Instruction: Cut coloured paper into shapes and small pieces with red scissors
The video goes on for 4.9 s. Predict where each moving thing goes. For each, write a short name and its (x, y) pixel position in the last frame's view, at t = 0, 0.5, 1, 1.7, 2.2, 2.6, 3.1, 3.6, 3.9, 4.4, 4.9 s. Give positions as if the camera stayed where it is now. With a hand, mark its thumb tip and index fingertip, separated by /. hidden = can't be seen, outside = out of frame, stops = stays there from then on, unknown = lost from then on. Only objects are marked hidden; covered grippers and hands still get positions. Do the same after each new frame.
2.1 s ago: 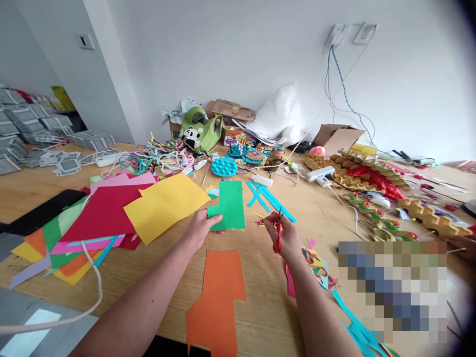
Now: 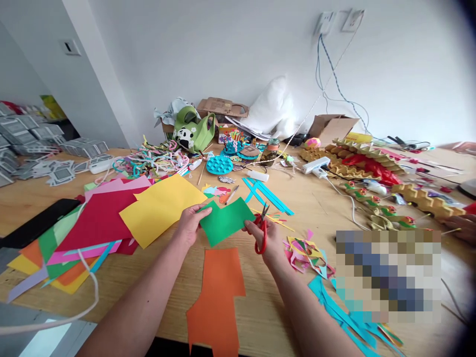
green paper sheet: (225, 221) (233, 208) (225, 207) (222, 209) (212, 206) (208, 206) stops
red scissors: (262, 227) (265, 228) (258, 232) (258, 230) (252, 231) (244, 239) (245, 238) (242, 240) stops
left hand: (214, 209)/(212, 207) (204, 200)/(214, 203) (234, 220)/(238, 220) (223, 211)/(229, 211) (226, 214)/(228, 213) (224, 212)/(225, 212) (227, 215)/(228, 215) (226, 216)/(223, 214) (228, 216)/(225, 215) (228, 217)/(224, 210) (228, 217)/(225, 209)
right hand: (244, 222)/(248, 227) (252, 219)/(251, 226) (242, 222)/(242, 230) (243, 222)/(246, 230) (239, 222)/(240, 231) (231, 225)/(235, 243) (234, 224)/(233, 244) (230, 227)/(230, 246) stops

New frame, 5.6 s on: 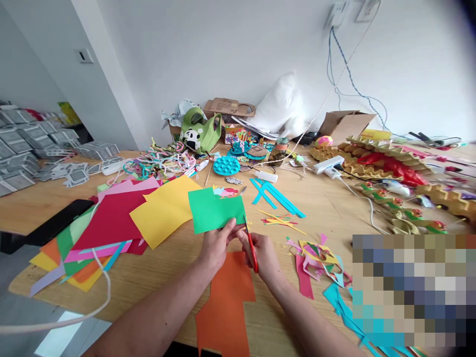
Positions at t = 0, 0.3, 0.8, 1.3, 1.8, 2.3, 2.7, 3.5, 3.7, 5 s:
green paper sheet: (216, 211) (216, 211) (218, 212) (221, 213) (222, 213) (222, 214) (225, 215) stops
left hand: (237, 219)/(233, 211) (238, 220)/(234, 210) (238, 221)/(235, 214) (239, 222)/(238, 222) (241, 223)/(239, 223) (242, 224)/(240, 227) (245, 225)/(242, 228) (246, 225)/(245, 231) (245, 225)/(244, 229) (246, 227)/(241, 233)
right hand: (238, 232)/(245, 252) (236, 232)/(244, 252) (237, 231)/(243, 251) (238, 230)/(243, 250) (239, 229)/(244, 250) (240, 228)/(245, 250) (242, 227)/(246, 249) (244, 226)/(245, 248) stops

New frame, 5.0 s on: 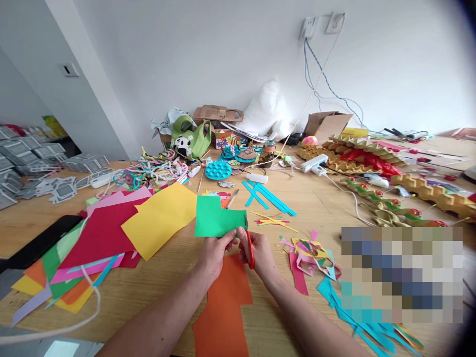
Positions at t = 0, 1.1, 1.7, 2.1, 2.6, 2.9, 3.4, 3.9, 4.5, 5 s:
green paper sheet: (220, 219) (222, 220) (221, 219) (214, 216) (213, 216) (209, 214) (210, 215) (210, 215) (221, 219) (211, 215)
red scissors: (250, 241) (252, 239) (254, 236) (271, 228) (296, 206) (279, 202) (278, 199) (281, 206) (263, 222) (248, 235)
thin green paper strip: hidden hidden (249, 222) (267, 217) (283, 205) (272, 209) (272, 210) (269, 215) stops
left hand: (238, 230)/(234, 236) (239, 232)/(236, 239) (239, 230)/(235, 235) (232, 227)/(228, 233) (231, 226)/(227, 232) (228, 224)/(225, 231) (228, 224)/(224, 231) (230, 225)/(226, 232) (238, 230)/(235, 237) (231, 225)/(231, 227)
right hand: (238, 228)/(238, 250) (240, 226)/(242, 248) (243, 222)/(247, 242) (273, 207)/(264, 229) (282, 204)/(284, 205) (276, 203)/(279, 201) (274, 200)/(277, 198) (272, 209)/(274, 209) (242, 220)/(249, 219) (236, 223)/(237, 239)

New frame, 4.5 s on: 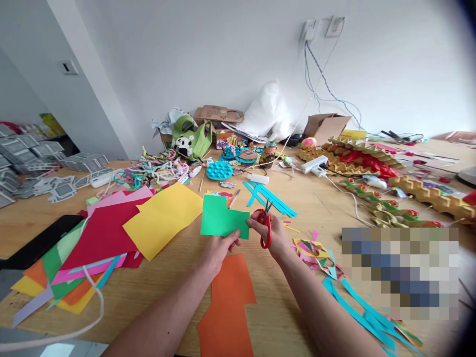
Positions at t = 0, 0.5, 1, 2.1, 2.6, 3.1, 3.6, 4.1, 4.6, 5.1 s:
green paper sheet: (224, 219) (214, 215) stops
red scissors: (266, 222) (251, 235) stops
left hand: (241, 230)/(238, 237) (234, 225)/(233, 228) (236, 227)/(234, 230) (238, 227)/(236, 228) (238, 227)/(236, 227) (237, 228)/(235, 228) (237, 228)/(234, 230) (237, 228)/(235, 228) (239, 228)/(235, 227) (236, 227)/(233, 225)
right hand: (245, 220)/(251, 219) (239, 223)/(240, 239) (237, 226)/(237, 246) (238, 226)/(235, 245) (237, 226)/(235, 245) (236, 226)/(239, 245) (236, 226)/(239, 245) (237, 226)/(240, 246) (238, 224)/(242, 245) (240, 223)/(244, 242)

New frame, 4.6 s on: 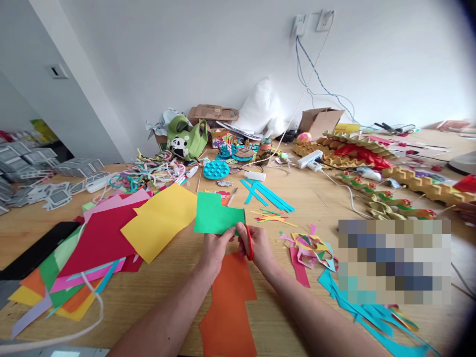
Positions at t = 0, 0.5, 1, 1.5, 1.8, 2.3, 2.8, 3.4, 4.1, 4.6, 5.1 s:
green paper sheet: (218, 216) (216, 215) (210, 213) (202, 212) (201, 213) (199, 212) (200, 211) (200, 211) (204, 213) stops
red scissors: (248, 235) (250, 234) (265, 227) (241, 242) (241, 242) (249, 209) (249, 210) (253, 219) (266, 229) (252, 238) (239, 246)
thin green paper strip: hidden (246, 217) (247, 228) hidden hidden hidden hidden hidden (266, 215) stops
left hand: (237, 226)/(234, 225) (235, 225)/(231, 223) (230, 222)/(225, 220) (223, 218)/(221, 218) (222, 218)/(219, 216) (220, 216)/(219, 218) (220, 217)/(220, 217) (221, 217)/(220, 218) (224, 218)/(222, 217) (223, 218)/(221, 219) (226, 220)/(222, 218)
right hand: (236, 222)/(241, 243) (238, 221)/(243, 240) (273, 214)/(251, 228) (228, 230)/(234, 250) (229, 232)/(236, 250) (247, 212)/(249, 213) (250, 209)/(251, 210) (255, 219)/(251, 221) (249, 222)/(252, 235) unknown

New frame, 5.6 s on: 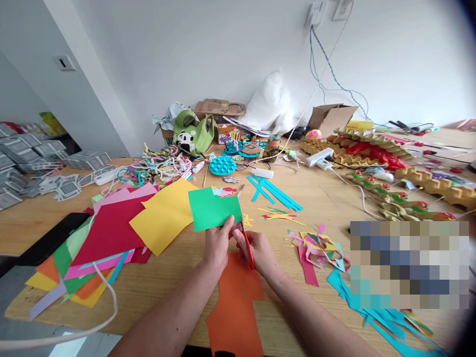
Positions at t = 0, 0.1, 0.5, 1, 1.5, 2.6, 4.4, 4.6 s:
green paper sheet: (213, 209) (214, 209) (214, 210) (214, 209) (217, 210) (220, 211) (224, 213) (224, 212)
left hand: (236, 217)/(231, 214) (236, 217)/(231, 214) (236, 217)/(232, 215) (236, 216)/(232, 214) (238, 218)/(234, 215) (240, 220)/(237, 219) (242, 222)/(238, 229) (243, 223)/(238, 230)

